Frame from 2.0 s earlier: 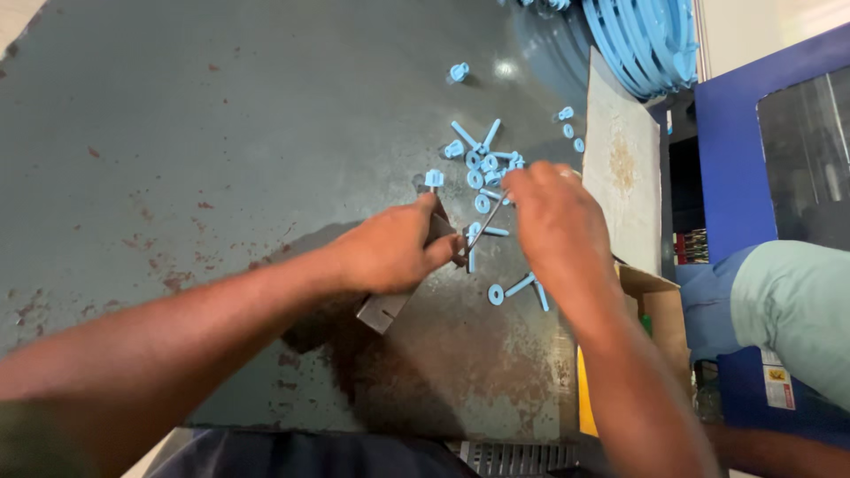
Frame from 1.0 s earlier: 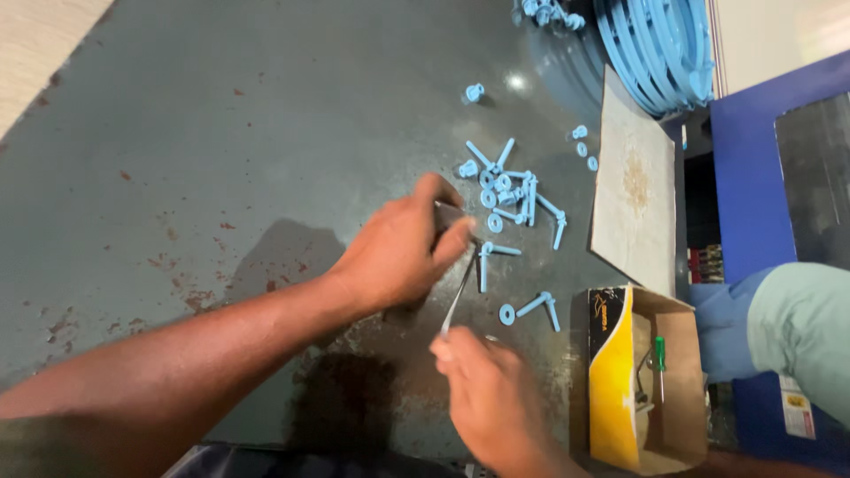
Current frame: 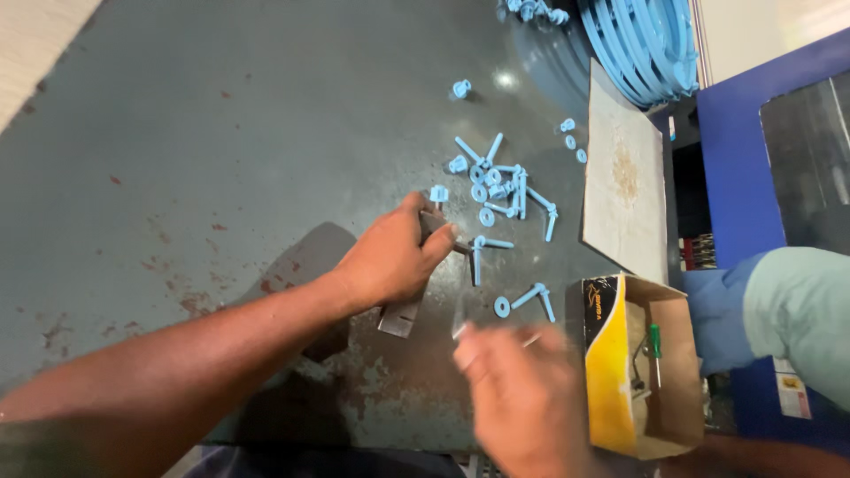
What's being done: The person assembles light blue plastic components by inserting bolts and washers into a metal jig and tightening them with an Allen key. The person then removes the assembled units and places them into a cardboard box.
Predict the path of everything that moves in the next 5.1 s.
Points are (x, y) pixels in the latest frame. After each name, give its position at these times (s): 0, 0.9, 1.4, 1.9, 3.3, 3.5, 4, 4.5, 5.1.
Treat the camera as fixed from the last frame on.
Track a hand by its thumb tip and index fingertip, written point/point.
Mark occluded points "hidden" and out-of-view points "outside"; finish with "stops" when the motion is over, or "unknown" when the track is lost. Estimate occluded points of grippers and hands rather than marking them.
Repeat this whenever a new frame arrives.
rectangular metal jig: (412, 279) (399, 264) (390, 281) (391, 277) (393, 276) (389, 274) (396, 269) (403, 246) (405, 245)
silver Allen key: (460, 308) (446, 326) stops
blue plastic nut with metal insert: (440, 195) (440, 195) (440, 195) (440, 195) (440, 195) (440, 195) (440, 195) (470, 202) (444, 216)
blue plastic nut: hidden hidden hidden hidden (445, 244) (433, 237) (475, 204) (480, 196) (487, 186)
blue L-shaped plastic bolt: (552, 210) (552, 210) (563, 154) (536, 155) (525, 153) stops
left hand: (459, 226)/(431, 212) (442, 211)/(430, 208) (444, 242)/(430, 221) (440, 243)/(425, 235) (426, 219)/(430, 210) (419, 221)/(420, 213) (416, 220)/(408, 216) (433, 183)/(431, 201) (437, 182)/(427, 204)
right hand: (471, 353)/(477, 350) (458, 366)/(466, 356) (573, 173)/(580, 155) (539, 176)/(540, 161) (453, 282)/(467, 250) (437, 249)/(440, 224) (478, 204)/(487, 191) (459, 212)/(462, 186) (452, 226)/(458, 210)

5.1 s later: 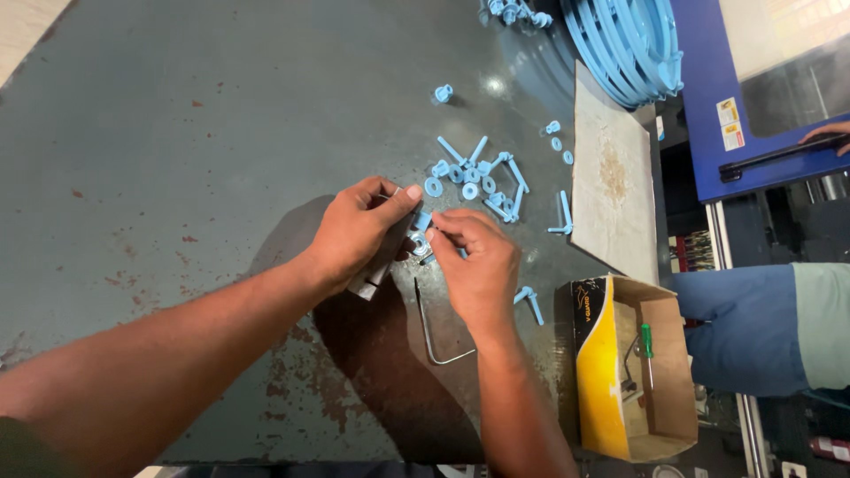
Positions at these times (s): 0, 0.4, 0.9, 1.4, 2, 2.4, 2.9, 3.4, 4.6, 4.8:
rectangular metal jig: (385, 252) (384, 255) (372, 236) (380, 240) (424, 238) (416, 233) (423, 244) (425, 246) (387, 217) (408, 229)
silver Allen key: (426, 332) (426, 332) (426, 332) (427, 330) (449, 340) (425, 369) (466, 297) (466, 293) (419, 259) (432, 284)
dark metal bolt: hidden hidden hidden hidden (444, 229) (439, 236) (444, 247) (446, 248) hidden hidden
left hand: (415, 188)/(407, 210) (417, 197)/(409, 210) (408, 192)/(399, 190) (408, 193)/(404, 188) (431, 264)/(432, 218) (426, 261)/(427, 221) (418, 272)/(432, 228) (422, 271)/(434, 229) (422, 203)/(395, 208) (437, 229)/(415, 223)
right hand: (432, 231)/(438, 215) (425, 233)/(430, 219) (458, 315)/(468, 295) (427, 369)/(438, 361) (448, 373)/(451, 366) (428, 398)/(422, 411) (472, 325)/(450, 324) (471, 323)/(452, 321) (416, 285)/(415, 294) (421, 312)/(424, 334)

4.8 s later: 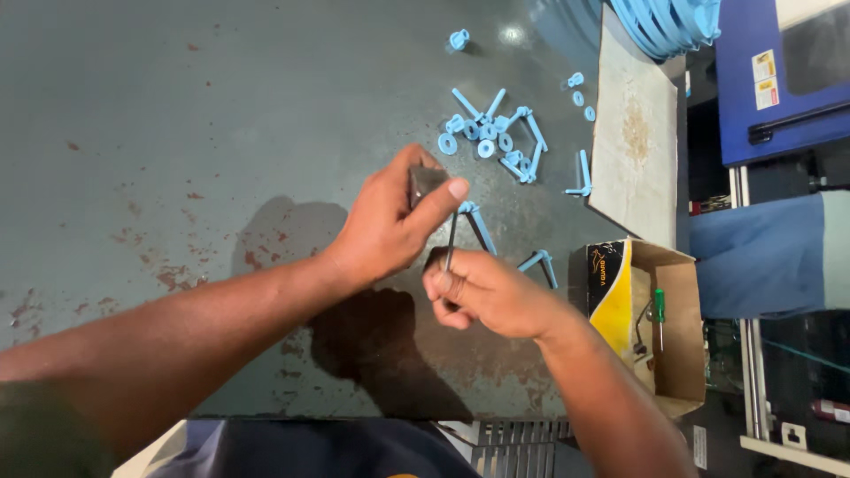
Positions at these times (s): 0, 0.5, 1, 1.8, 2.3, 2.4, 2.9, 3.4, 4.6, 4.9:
rectangular metal jig: (426, 189) (436, 183) (430, 204) (410, 227) (411, 255) (404, 245) (409, 245) (406, 232) (411, 261) (406, 278)
silver Allen key: (450, 247) hidden hidden (494, 202) (501, 171) (489, 191) (497, 191) (487, 194) (444, 292) (505, 214)
dark metal bolt: hidden hidden hidden hidden hidden hidden hidden hidden (462, 235) (462, 262)
left hand: (458, 189)/(434, 183) (469, 176)/(446, 185) (472, 196)/(434, 200) (468, 189)/(429, 206) (474, 203)/(452, 224) (466, 188)/(437, 212) (466, 203)/(447, 221) (457, 189)/(438, 207) (463, 198)/(454, 225) (472, 230)/(451, 262)
right hand: (438, 275)/(442, 298) (455, 244)/(452, 245) (515, 244)/(516, 226) (546, 208)/(532, 213) (553, 143)/(539, 139) (559, 170)/(553, 175) (553, 186)/(551, 197) (545, 224)/(541, 226) (444, 325)/(458, 342) (568, 199)/(562, 210)

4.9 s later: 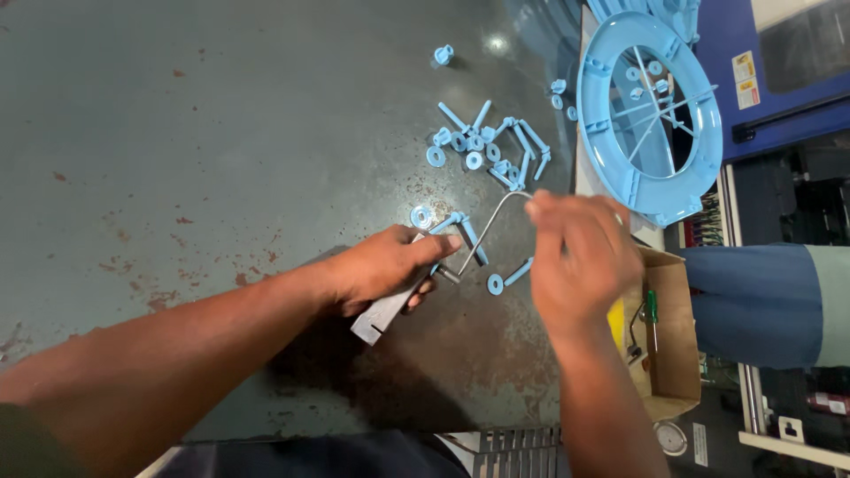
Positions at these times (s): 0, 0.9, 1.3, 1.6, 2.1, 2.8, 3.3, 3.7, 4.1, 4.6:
rectangular metal jig: (394, 292) (428, 231) (431, 242) (436, 242) (429, 237) (388, 231) (405, 257) (509, 363) (431, 306) (407, 287)
silver Allen key: (489, 226) (432, 311) stops
blue plastic nut with metal insert: hidden hidden hidden hidden hidden hidden (399, 205) (448, 222) (499, 238) hidden
dark metal bolt: (449, 275) (460, 255) (462, 260) (471, 256) (451, 265) (663, 337) hidden hidden hidden hidden
blue L-shaped plastic bolt: (525, 268) (525, 268) (525, 268) (525, 268) (525, 268) (525, 268) (525, 268) (525, 268) (533, 267) (542, 265)
left hand: (458, 242)/(439, 274) (457, 231)/(448, 237) (464, 253)/(441, 237) (459, 254)/(435, 242) (449, 240)/(429, 230) (390, 176)/(383, 179) (412, 172)/(399, 191) (520, 296)/(487, 301) (450, 231)/(417, 249) (431, 238)/(408, 219)
right hand: (549, 209)/(544, 221) (485, 251)/(456, 274) (458, 266)/(465, 260) (455, 256)/(459, 264) (456, 264)/(462, 259) (664, 348)/(667, 334) (670, 363)/(664, 350) (517, 330)/(532, 311) (502, 239)/(502, 227) (487, 293)/(518, 249)

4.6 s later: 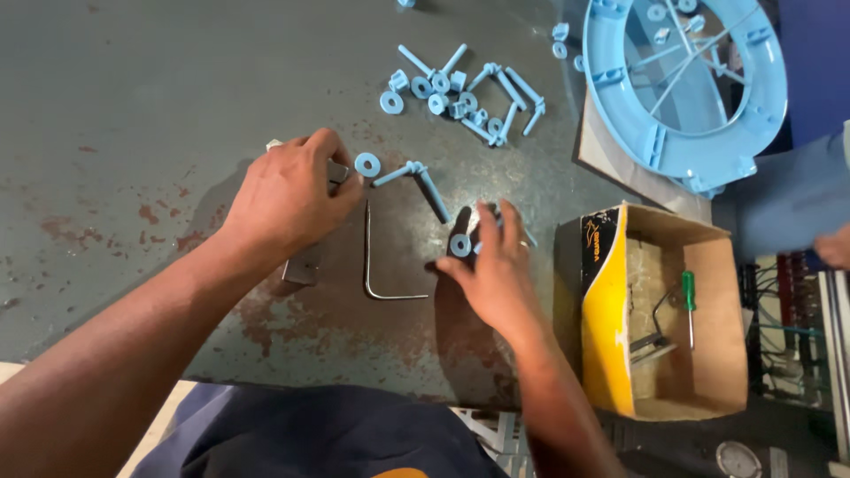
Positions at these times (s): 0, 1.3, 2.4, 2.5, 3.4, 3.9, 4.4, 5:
rectangular metal jig: (313, 226) (289, 184) stops
blue L-shaped plastic bolt: (417, 167) (429, 177) (424, 102) stops
blue L-shaped plastic bolt: (522, 228) (495, 131) stops
blue plastic washer: (460, 246) (487, 224) (475, 145) stops
branched blue plastic sprue with parts: (691, 50) hidden hidden hidden (514, 11) (493, 263) (481, 292) (492, 308)
blue plastic nut with metal insert: hidden hidden hidden hidden hidden (475, 205) (563, 286) (564, 283)
left hand: (359, 181)/(336, 161) (417, 167)/(419, 157) (392, 65)/(355, 38) (377, 60)/(340, 52) outside/(290, 29) (406, 68)/(409, 78) (530, 287)/(517, 271) (536, 301)/(530, 277)
right hand: (451, 256)/(487, 207) (484, 233)/(486, 217) (460, 194)/(515, 142) (472, 226)/(522, 170) (504, 41)/(512, 5) (498, 219)/(509, 216) (539, 285)/(564, 278) (552, 292)/(546, 267)

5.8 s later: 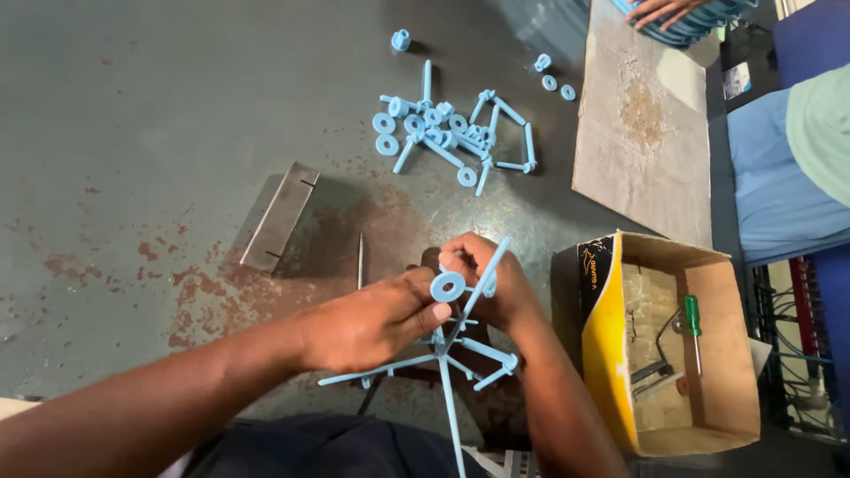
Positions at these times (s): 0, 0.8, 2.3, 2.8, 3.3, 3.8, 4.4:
branched blue plastic sprue with parts: (442, 352) (465, 405) (460, 418) (448, 376) (521, 278) (482, 312) (436, 353)
left hand: (451, 320)/(462, 297) (462, 361)/(473, 337) (422, 365)/(460, 350) (482, 331)/(474, 327) (462, 350)/(499, 323) (419, 295)/(432, 248) (479, 270)/(473, 243)
right hand: (455, 262)/(460, 257) (483, 334)/(477, 314) (474, 325)/(467, 296) (480, 338)/(502, 296) (520, 224)/(534, 176) (457, 164)/(401, 155) (499, 283)/(491, 262)

